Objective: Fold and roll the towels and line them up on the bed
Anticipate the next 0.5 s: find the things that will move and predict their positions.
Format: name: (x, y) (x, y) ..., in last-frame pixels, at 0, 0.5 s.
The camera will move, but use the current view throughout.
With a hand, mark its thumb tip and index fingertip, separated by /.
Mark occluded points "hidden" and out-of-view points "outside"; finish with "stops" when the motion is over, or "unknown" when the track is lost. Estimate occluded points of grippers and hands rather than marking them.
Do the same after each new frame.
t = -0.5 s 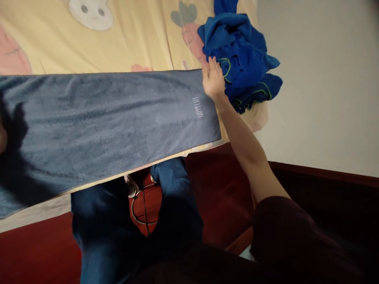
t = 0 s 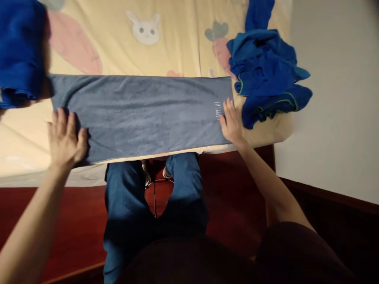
left hand: (84, 129)/(67, 110) (127, 189)/(113, 175)
right hand: (221, 116)/(223, 102) (220, 151)/(221, 141)

